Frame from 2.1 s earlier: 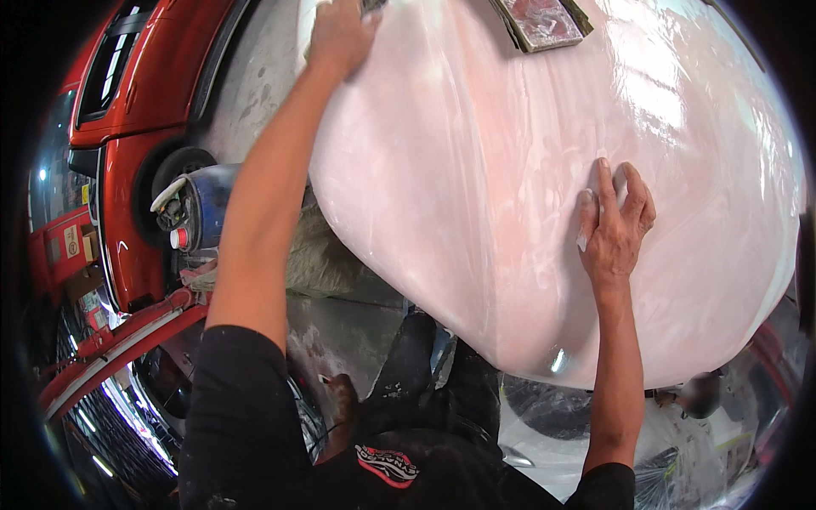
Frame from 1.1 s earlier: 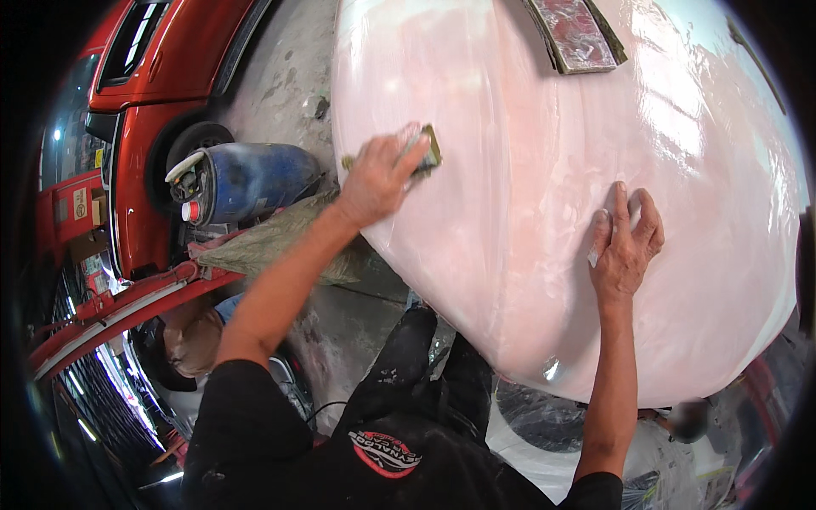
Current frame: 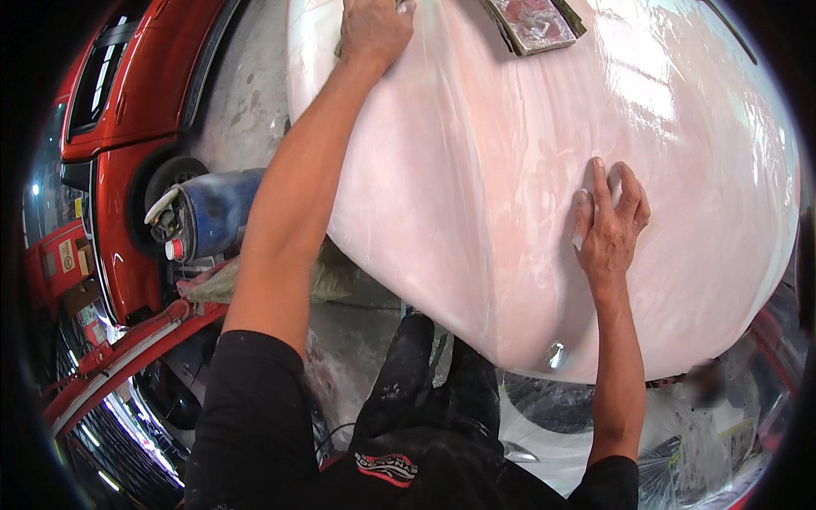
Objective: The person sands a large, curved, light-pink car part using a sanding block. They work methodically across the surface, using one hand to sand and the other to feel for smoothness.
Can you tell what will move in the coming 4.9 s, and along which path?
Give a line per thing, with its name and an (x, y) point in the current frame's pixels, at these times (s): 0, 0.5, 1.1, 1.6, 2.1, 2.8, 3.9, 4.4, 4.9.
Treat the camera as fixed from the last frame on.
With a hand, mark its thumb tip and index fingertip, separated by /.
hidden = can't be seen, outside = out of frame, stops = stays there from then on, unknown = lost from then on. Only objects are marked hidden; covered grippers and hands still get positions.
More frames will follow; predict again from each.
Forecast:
small sanding block wrapped in olive sandpaper: (400, 6) (421, 54) (405, 12) (425, 81) (444, 162) hidden (383, 244) (349, 195) (316, 153)
left hand: (413, 21)/outside (425, 75)/(413, 40) (414, 27)/outside outside (437, 174)/(441, 146) (445, 154)/(431, 129) (391, 238)/(361, 220) (357, 198)/(331, 176) (340, 173)/(312, 155)
right hand: (588, 200)/(597, 166) (591, 203)/(601, 169) (586, 199)/(595, 166) (591, 197)/(599, 165) (594, 189)/(602, 160) (599, 178)/(603, 150) (614, 186)/(621, 155) (621, 190)/(630, 158) (624, 190)/(635, 154)

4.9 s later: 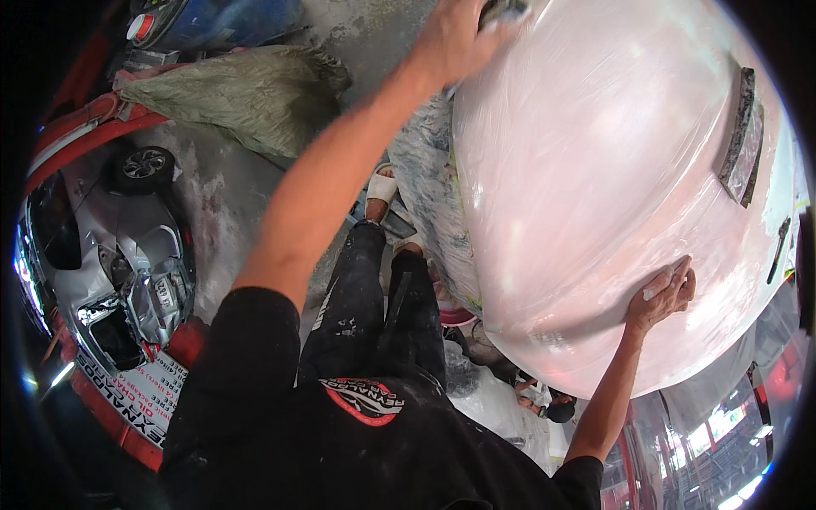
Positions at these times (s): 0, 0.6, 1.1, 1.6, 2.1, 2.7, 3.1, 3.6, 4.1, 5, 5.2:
small sanding block wrapped in olive sandpaper: (501, 13) (532, 53) (543, 70) (557, 53) outside outside outside (652, 22) (643, 93) (664, 101) (621, 201)
left hand: (502, 53)/(496, 10) (524, 72)/(532, 30) (540, 67)/(569, 33) (553, 45)/(584, 22) outside outside (647, 4)/outside (636, 37)/(656, 20) (637, 89)/(668, 70) (655, 110)/(672, 85) (605, 229)/(625, 182)
right hand: (667, 272)/(688, 259) (663, 277)/(682, 264) (660, 280)/(679, 266) (658, 277)/(677, 263) (657, 273)/(678, 260) (655, 271)/(673, 258) (654, 264)/(674, 253) (651, 261)/(672, 250) (650, 264)/(671, 254) (650, 259)/(672, 248) (655, 259)/(678, 250)

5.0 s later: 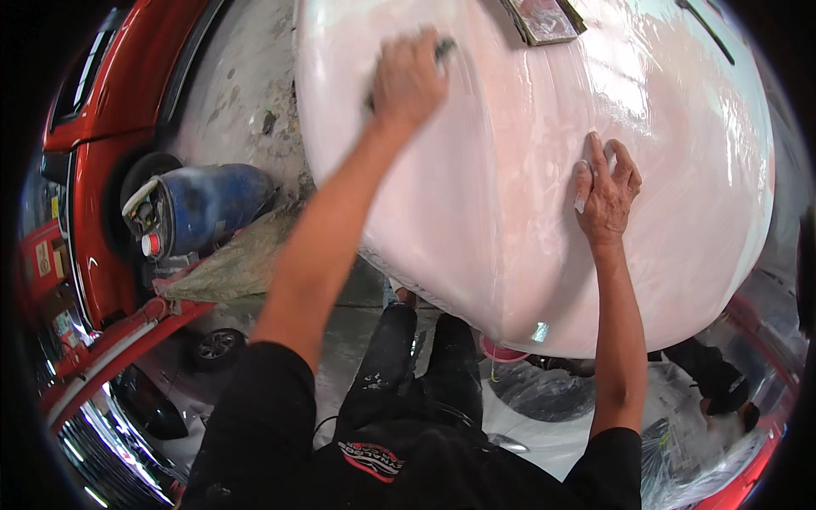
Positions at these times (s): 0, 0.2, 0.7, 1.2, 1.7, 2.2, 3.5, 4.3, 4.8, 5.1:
small sanding block wrapped in olive sandpaper: (440, 51) (480, 155) (486, 215) (568, 240) (570, 233) (553, 259) (442, 222) (426, 158) (427, 130) (420, 145)
left hand: (443, 64)/(429, 34) (494, 187)/(464, 140) (455, 206)/(440, 156) (500, 63)/(449, 15) (510, 303)/(488, 242) (474, 152)/(429, 93) (393, 23)/outside (379, 26)/(355, 1) stops
right hand: (583, 165)/(590, 136) (590, 160)/(599, 131) (478, 245)/(510, 201) (537, 254)/(575, 227) (547, 249)/(575, 220) (537, 277)/(555, 247) (445, 253)/(434, 221) (434, 179)/(420, 138) (428, 150)/(419, 110) (421, 162)/(416, 123)

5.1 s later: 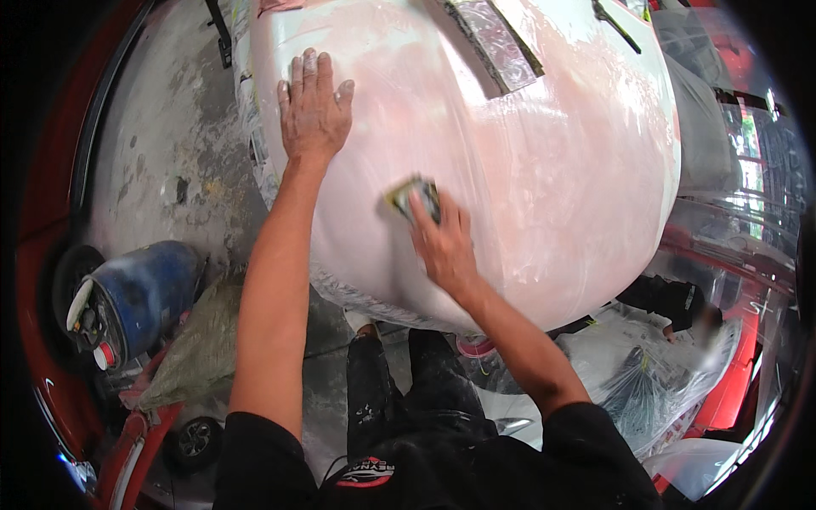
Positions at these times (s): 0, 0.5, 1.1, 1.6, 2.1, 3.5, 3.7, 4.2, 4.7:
small sanding block wrapped in olive sandpaper: (416, 201) (410, 129) (411, 172) (407, 92) (394, 45) (400, 108) (435, 266) (418, 188) (540, 297)
left hand: (345, 84)/(322, 54) (349, 80)/(326, 52) (345, 83)/(324, 55) (348, 81)/(325, 54) (351, 81)/(329, 53) (340, 78)/(322, 51) (340, 75)/(324, 47) (327, 73)/(305, 42) (470, 208)/(428, 145)
right hand: (416, 216)/(412, 183) (412, 164)/(408, 128) (415, 183)/(407, 148) (411, 112)/(402, 98) (403, 80)/(392, 54) (407, 136)/(397, 105) (435, 279)/(427, 255) (406, 214)/(400, 183) (529, 310)/(545, 288)

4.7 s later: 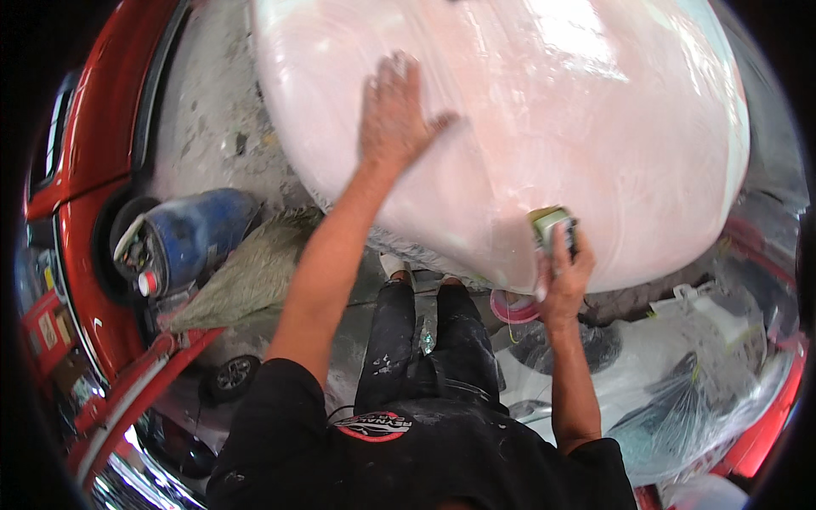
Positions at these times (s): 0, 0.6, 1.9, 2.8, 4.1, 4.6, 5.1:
small sanding block wrapped in olive sandpaper: (555, 232) (582, 172) (591, 172) (591, 174) (593, 167) (383, 188) (317, 106)
left hand: (460, 119)/(408, 59) (470, 155)/(422, 97) (432, 178)/(390, 126) (372, 80)/(321, 49) (393, 188)/(341, 157) (371, 236)/(349, 210) (348, 238)/(332, 214)
right hand: (544, 250)/(558, 219) (571, 190)/(583, 163) (580, 192)/(590, 166) (582, 190)/(594, 165) (587, 186)/(598, 156) (403, 211)/(372, 192) (338, 136)/(305, 118)

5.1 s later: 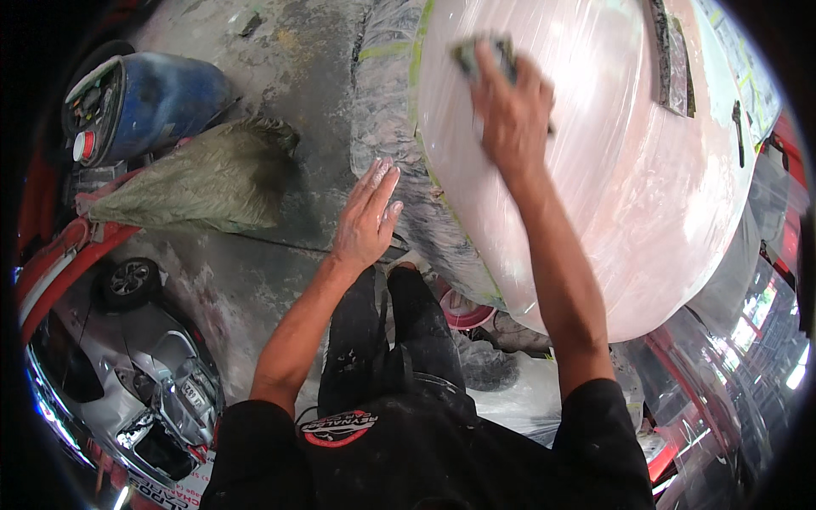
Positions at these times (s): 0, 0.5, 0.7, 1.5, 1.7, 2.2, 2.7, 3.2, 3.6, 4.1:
small sanding block wrapped in olive sandpaper: (488, 60) (484, 58) (468, 131) (462, 162) (492, 19) (500, 27) (496, 90) (547, 133) (582, 60) (585, 69)
left hand: (396, 204)/(395, 169) (395, 199)/(396, 169) (394, 194)/(395, 163) (394, 188)/(396, 158) (403, 184)/(406, 155) (396, 190)/(400, 163) (405, 168)/(408, 138) (517, 52)/(526, 23) (528, 46)/(530, 16) (532, 50)/(534, 19)
right hand: (475, 101)/(470, 61) (480, 96)/(468, 60) (469, 140)/(457, 104) (463, 161)/(442, 132) (484, 52)/(481, 15) (491, 73)/(486, 38) (488, 120)/(494, 79) (539, 144)/(557, 112) (571, 75)/(587, 48) (577, 77)/(594, 49)

